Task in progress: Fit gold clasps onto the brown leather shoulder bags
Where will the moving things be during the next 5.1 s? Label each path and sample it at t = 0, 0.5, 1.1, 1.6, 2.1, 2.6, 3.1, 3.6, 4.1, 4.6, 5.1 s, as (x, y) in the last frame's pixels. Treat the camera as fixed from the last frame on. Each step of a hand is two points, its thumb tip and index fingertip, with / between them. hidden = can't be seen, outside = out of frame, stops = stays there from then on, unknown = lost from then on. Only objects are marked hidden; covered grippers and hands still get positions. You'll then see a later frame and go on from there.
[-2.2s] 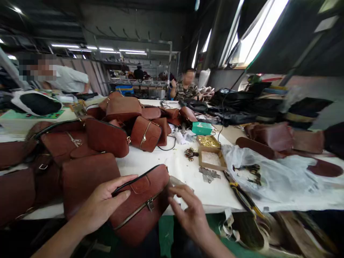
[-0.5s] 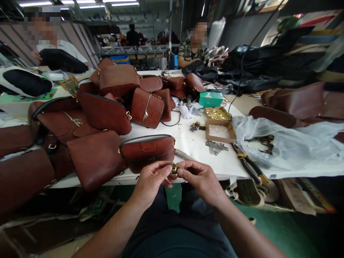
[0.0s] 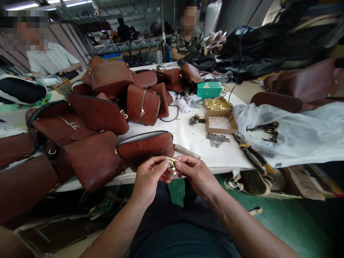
gold clasp: (171, 164) (170, 163) (173, 160) (175, 165) (178, 166) (172, 173) (170, 171) (171, 174) (167, 171) (157, 162) (150, 150)
left hand: (169, 160)/(168, 159) (168, 157)/(164, 158) (170, 159)/(166, 158) (171, 162)/(170, 160) (175, 169)/(176, 159) (170, 167)/(172, 173) (168, 171)/(171, 173) (169, 170)/(171, 164) (161, 169)/(163, 171) (150, 165)/(154, 167) (135, 150)/(137, 135)
right hand: (176, 163)/(172, 162) (177, 170)/(180, 163) (181, 163)/(175, 168) (185, 169)/(183, 160) (182, 172)/(183, 168) (173, 177)/(176, 173) (175, 173)/(170, 169) (171, 167)/(169, 171) (174, 165)/(169, 163) (159, 166)/(163, 162) (150, 151)/(151, 156)

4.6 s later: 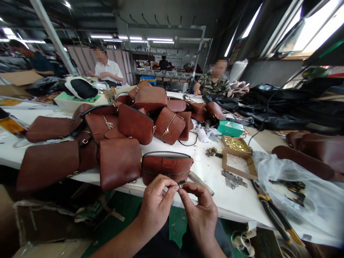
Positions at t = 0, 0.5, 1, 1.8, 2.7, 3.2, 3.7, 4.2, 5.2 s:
brown leather shoulder bag: (167, 167) (171, 167) (169, 167) (168, 165) (163, 179) (156, 178) (164, 174) (167, 165) (154, 224)
gold clasp: (181, 184) (175, 170) (171, 168) (170, 165) (168, 165) (164, 159) (171, 160) (173, 164) hidden
left hand: (175, 185)/(177, 188) (163, 166)/(169, 153) (161, 165)/(163, 165) (163, 168)/(174, 165) (166, 165)/(168, 163) (162, 163)/(165, 161) (167, 165)/(174, 157) (168, 165)/(175, 158) unknown
right hand: (181, 189)/(186, 187) (175, 171)/(175, 176) (171, 169)/(170, 173) (170, 167)/(170, 171) (172, 161)/(172, 158) (164, 162)/(168, 165) (174, 161)/(172, 166) (178, 164)/(175, 169) (189, 217)/(182, 216)

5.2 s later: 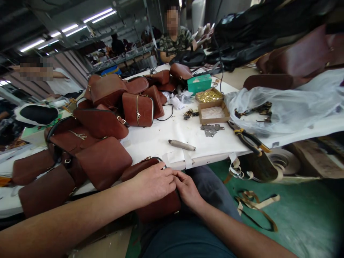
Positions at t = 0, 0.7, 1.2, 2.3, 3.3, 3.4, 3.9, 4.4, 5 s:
brown leather shoulder bag: (152, 192) (155, 177) (157, 181) (158, 182) (155, 178) stops
grey metal rod tool: (182, 145) (182, 145) (182, 145) (182, 145) (182, 145) (182, 145) (177, 145) (176, 154) (169, 154)
small metal backing plate: hidden hidden hidden (210, 128) (169, 168) stops
right hand: (171, 174)/(167, 176) (176, 165)/(179, 166) (182, 166)/(183, 167) (217, 130)/(213, 128) (168, 164)/(166, 166) (169, 164)/(167, 166) (171, 151)/(170, 150) (168, 137)/(167, 142) (155, 147)/(163, 156)

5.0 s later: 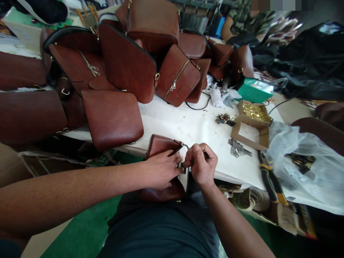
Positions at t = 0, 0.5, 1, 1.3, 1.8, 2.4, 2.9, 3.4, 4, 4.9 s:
brown leather shoulder bag: (163, 168) (164, 168) (163, 169) (163, 170) (170, 200) (199, 196) (196, 191) (196, 188) (200, 183) (200, 188)
grey metal rod tool: (197, 158) (198, 167) (201, 167) (207, 172) (204, 184) (211, 144) (201, 162) (198, 156) (191, 161) (208, 141)
small metal backing plate: (183, 168) (183, 168) (183, 171) (184, 172) (188, 179) (186, 178) (178, 167) stops
left hand: (173, 184)/(183, 170) (172, 184)/(183, 168) (173, 182)/(183, 169) (172, 183)/(183, 168) (189, 194)/(185, 175) (186, 183)/(179, 191) (181, 168)/(181, 175) (183, 166)/(181, 173) (182, 168)/(178, 176) (184, 168)/(181, 176)
right hand: (194, 146)/(194, 159) (195, 160)/(194, 172) (197, 162)/(196, 173) (203, 166)/(202, 178) (194, 194)/(194, 196) (187, 150)/(193, 154) (205, 148)/(201, 158) (206, 138)/(201, 148) (192, 152)/(189, 160) (191, 134)/(193, 140)

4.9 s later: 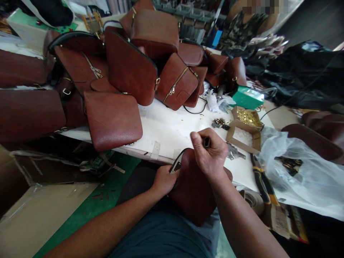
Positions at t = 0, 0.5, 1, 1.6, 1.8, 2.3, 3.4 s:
brown leather shoulder bag: (198, 188) (188, 193) (193, 203) (185, 200) (184, 199) (178, 201) (177, 203)
grey metal rod tool: (206, 142) (199, 117) stops
small metal backing plate: (177, 166) (183, 173) (190, 181) (186, 171) (185, 173) hidden hidden
piece of white tape: hidden hidden (243, 195) (245, 193) (243, 197) (181, 179) hidden
left hand: (183, 168)/(179, 176) (178, 174)/(172, 176) (187, 186)/(179, 185) (185, 179)/(176, 176) (184, 179)/(176, 176) (178, 187)/(174, 178) (177, 181)/(170, 178)
right hand: (190, 134)/(192, 140) (193, 192)/(194, 171) (246, 192)/(243, 192) (247, 196)/(242, 196) (247, 199)/(242, 199) (187, 179)/(187, 184) (183, 180)/(185, 177)

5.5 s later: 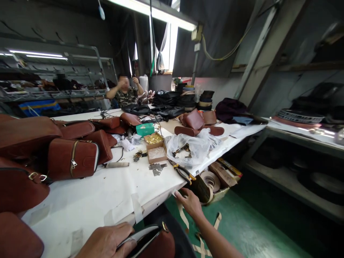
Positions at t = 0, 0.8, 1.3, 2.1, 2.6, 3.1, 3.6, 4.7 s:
brown leather shoulder bag: (148, 244) (185, 130) (162, 123) stops
brown leather shoulder bag: (74, 158) (74, 158) (74, 158) (86, 193) (94, 212) (98, 200) (88, 196) (88, 196)
gold clasp: hidden hidden hidden hidden hidden (140, 151) (123, 173) (91, 207)
left hand: (133, 241)/(129, 251) (102, 207)/(108, 205) (95, 213)/(100, 216) (70, 240)/(54, 227) (106, 249)/(120, 220) (115, 219)/(120, 212) (116, 196)/(115, 184) (86, 210)/(94, 201)
right hand: (178, 193)/(181, 193) (190, 126)/(191, 129) (90, 151)/(94, 144) (89, 161)/(94, 161) (119, 184)/(119, 176) (141, 153)/(139, 154) (123, 172)/(124, 171) (92, 213)/(94, 199)

